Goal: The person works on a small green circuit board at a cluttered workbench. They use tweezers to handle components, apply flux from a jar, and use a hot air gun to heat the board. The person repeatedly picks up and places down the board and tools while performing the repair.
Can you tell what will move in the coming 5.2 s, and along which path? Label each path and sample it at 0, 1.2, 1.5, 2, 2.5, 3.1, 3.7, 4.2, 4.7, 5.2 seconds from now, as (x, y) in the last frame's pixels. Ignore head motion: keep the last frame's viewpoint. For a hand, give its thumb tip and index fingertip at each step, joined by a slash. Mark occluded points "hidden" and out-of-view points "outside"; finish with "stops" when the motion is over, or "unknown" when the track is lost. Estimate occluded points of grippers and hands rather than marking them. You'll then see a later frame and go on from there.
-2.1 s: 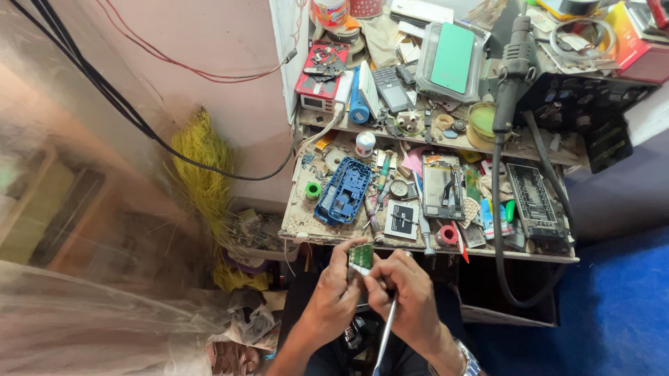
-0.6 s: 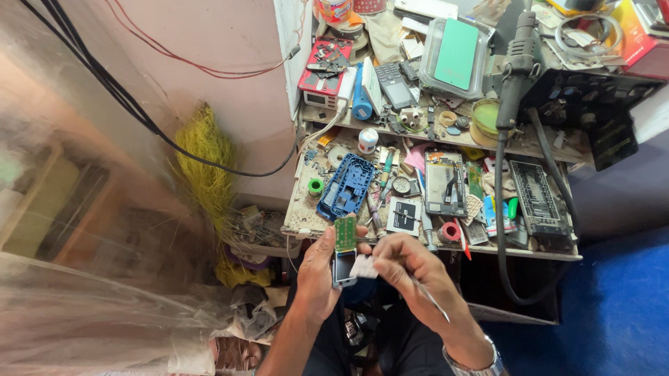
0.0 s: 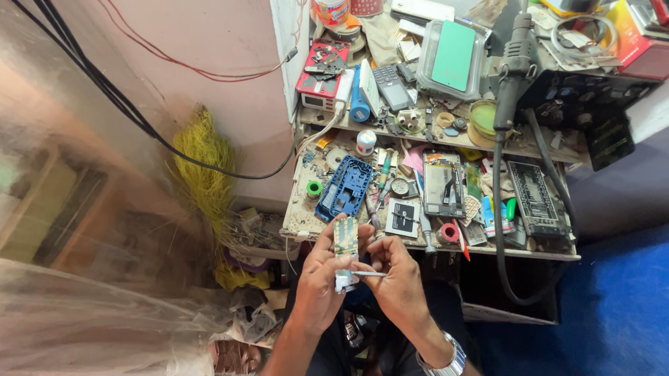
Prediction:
small green circuit board: (345, 249) (337, 211) (335, 203) (307, 198) (352, 240) (340, 228) (345, 234) stops
thin metal tool with blue end: (368, 274) hidden hidden hidden (415, 208) stops
blue phone housing: (347, 189) (347, 189) (353, 182) (358, 172) (373, 178) stops
dark blue phone cover: (323, 206) hidden hidden (339, 176) (344, 184) stops
opened smartphone frame: (444, 185) (444, 185) (444, 185) (444, 185) (444, 185) (444, 185) (451, 184) (452, 175) (448, 135) (430, 153)
left hand: (346, 256)/(347, 218) (319, 212)/(310, 195) (335, 214)/(327, 197) (307, 199)/(307, 193) (341, 248)/(355, 239) (326, 254)/(340, 231) (433, 216)/(442, 198) (440, 186)/(445, 172) (428, 154)/(436, 131) (411, 178)/(420, 152)
right hand: (351, 265)/(369, 254) (367, 203)/(375, 197) (344, 206)/(371, 185) (356, 200)/(373, 175) (371, 245)/(354, 239) (379, 260)/(377, 252) (475, 194)/(480, 186) (515, 194)/(517, 186) (447, 194)/(450, 197) (466, 185)/(476, 191)

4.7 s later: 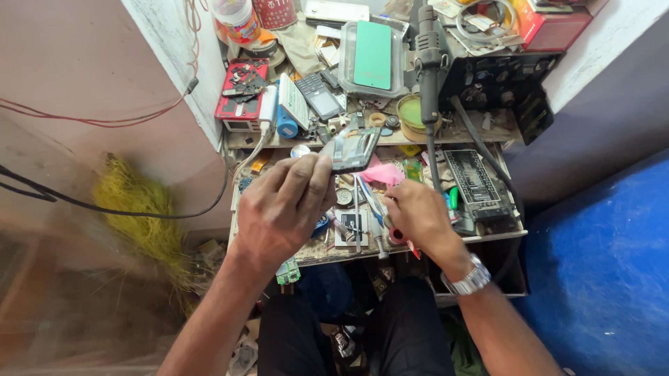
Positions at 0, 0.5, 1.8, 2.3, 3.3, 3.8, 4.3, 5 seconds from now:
opened smartphone frame: (351, 150) (341, 170) (379, 204) (379, 204) (379, 204) (381, 199) (381, 193) (298, 109)
metal tweezers: hidden hidden (424, 300) (347, 352) (318, 277) (376, 212) (353, 193) (277, 264)
left hand: (331, 175)/(328, 153) (324, 201)/(320, 176) (368, 293)/(372, 270) (336, 344)/(333, 324) (327, 282)/(316, 261) (377, 219)/(357, 208) (377, 203)/(373, 210) (305, 225)/(304, 208)
right hand: (384, 199)/(388, 200) (399, 187)/(411, 191) (421, 248)/(406, 244) (337, 307)/(326, 305) (393, 248)/(410, 224) (410, 233)/(420, 216) (407, 230)/(420, 212) (331, 138)/(324, 135)

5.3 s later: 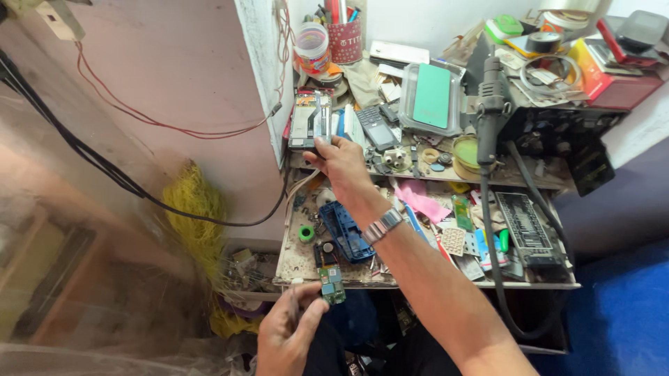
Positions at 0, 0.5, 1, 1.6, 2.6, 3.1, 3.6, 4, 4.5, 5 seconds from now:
metal tweezers: (295, 307) (276, 336) (287, 338) (317, 347) (316, 352) (306, 360) (348, 354) (387, 348) (375, 355) (362, 360)
black screwdriver bit case: (529, 232) (529, 232) (529, 232) (529, 232) (529, 232) (529, 232) (531, 233) (514, 226) (459, 234) (458, 231)
left hand: (318, 304)/(318, 288) (298, 334)/(298, 323) (306, 340)/(305, 329) (337, 346)/(336, 335) (334, 352)/(333, 340) (324, 354)/(322, 342) (342, 354)/(338, 341) (401, 351)/(399, 333) (391, 353)/(389, 338) (379, 358)/(377, 343)
right hand: (317, 137)/(311, 140) (307, 141)/(320, 141) (375, 191)/(377, 182) (448, 232)/(457, 227) (382, 254)/(387, 235) (452, 274)/(458, 262) (532, 263)/(553, 240) (530, 268)/(545, 248) (460, 277)/(477, 255) (539, 263)/(571, 251)

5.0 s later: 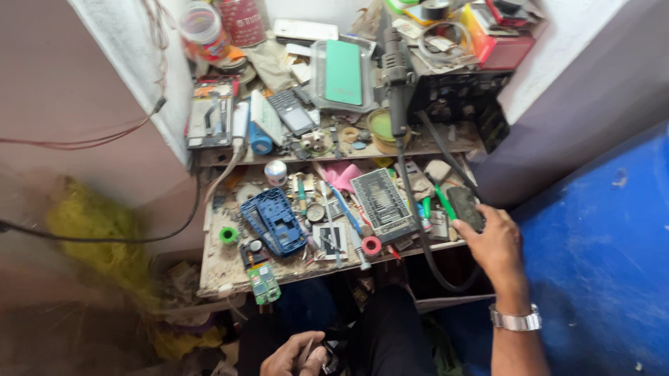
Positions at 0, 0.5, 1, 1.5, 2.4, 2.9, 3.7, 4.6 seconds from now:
metal tweezers: (305, 352) (254, 363) outside (242, 369) (466, 190) (461, 131) (465, 131) (389, 122)
grey rectangular block: (466, 209) (458, 194) (261, 274) (258, 277) hidden hidden (277, 269) (277, 269)
yellow-green flux jar lid: (383, 124) (383, 124) (383, 124) (383, 124) (383, 124) (380, 126) (382, 126) (352, 156)
left hand: (322, 346)/(319, 331) (272, 358)/(274, 345) (248, 375)/(252, 362) (254, 374)/(260, 358) (364, 144)/(368, 122) (371, 140)/(374, 126) (388, 148)/(376, 88) (351, 188)/(354, 132)
right hand: (455, 221)/(480, 204) (461, 211)/(476, 193) (276, 285)/(269, 260) (276, 292)/(265, 272) (488, 189)/(478, 186) (467, 128)/(466, 125) (473, 129)/(473, 126) (383, 118)/(386, 112)

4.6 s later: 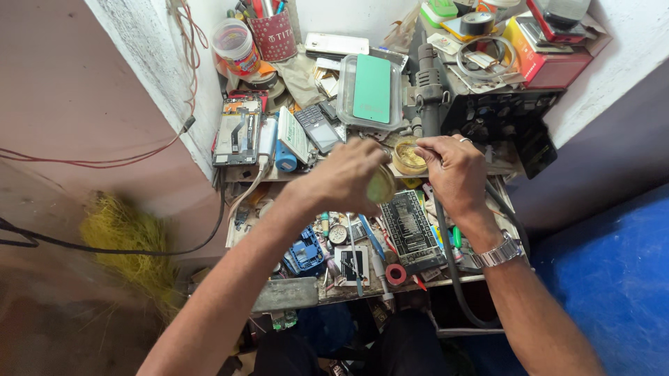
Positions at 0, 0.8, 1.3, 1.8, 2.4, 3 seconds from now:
metal tweezers: (422, 153) (433, 147) (431, 149) (451, 146) (503, 188) (324, 334)
yellow-green flux jar lid: (379, 184) (392, 195) (395, 195) (386, 182) (411, 149) (404, 150)
left hand: (375, 219)/(383, 159) (391, 226)/(390, 172) (393, 226)/(391, 169) (387, 218)/(379, 163) (410, 185)/(415, 110) (232, 273)/(221, 252)
right hand: (415, 148)/(419, 142) (425, 140)/(429, 135) (422, 144)/(427, 138) (472, 142)/(473, 140) (544, 193)/(543, 188) (353, 354)/(351, 342)

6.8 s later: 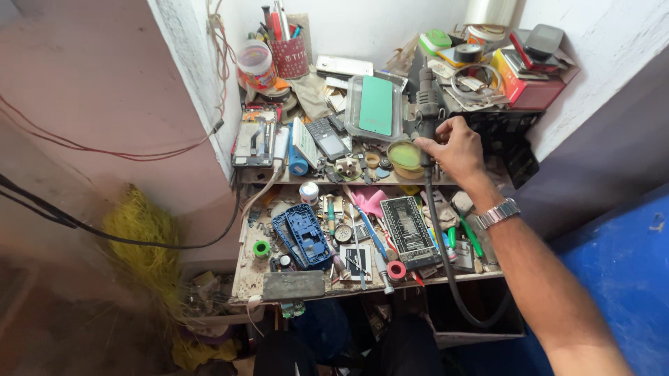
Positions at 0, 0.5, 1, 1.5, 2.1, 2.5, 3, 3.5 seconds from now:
metal tweezers: hidden hidden (295, 375) outside (300, 372) (303, 366) stops
hot air gun: (426, 113) (417, 109) (424, 93) (383, 365) (314, 333) (312, 329) stops
right hand: (418, 140)/(442, 132) (414, 130)/(440, 130) (429, 114)/(456, 92) (355, 354)/(365, 355) (298, 336)/(305, 331) (294, 336)/(303, 340) stops

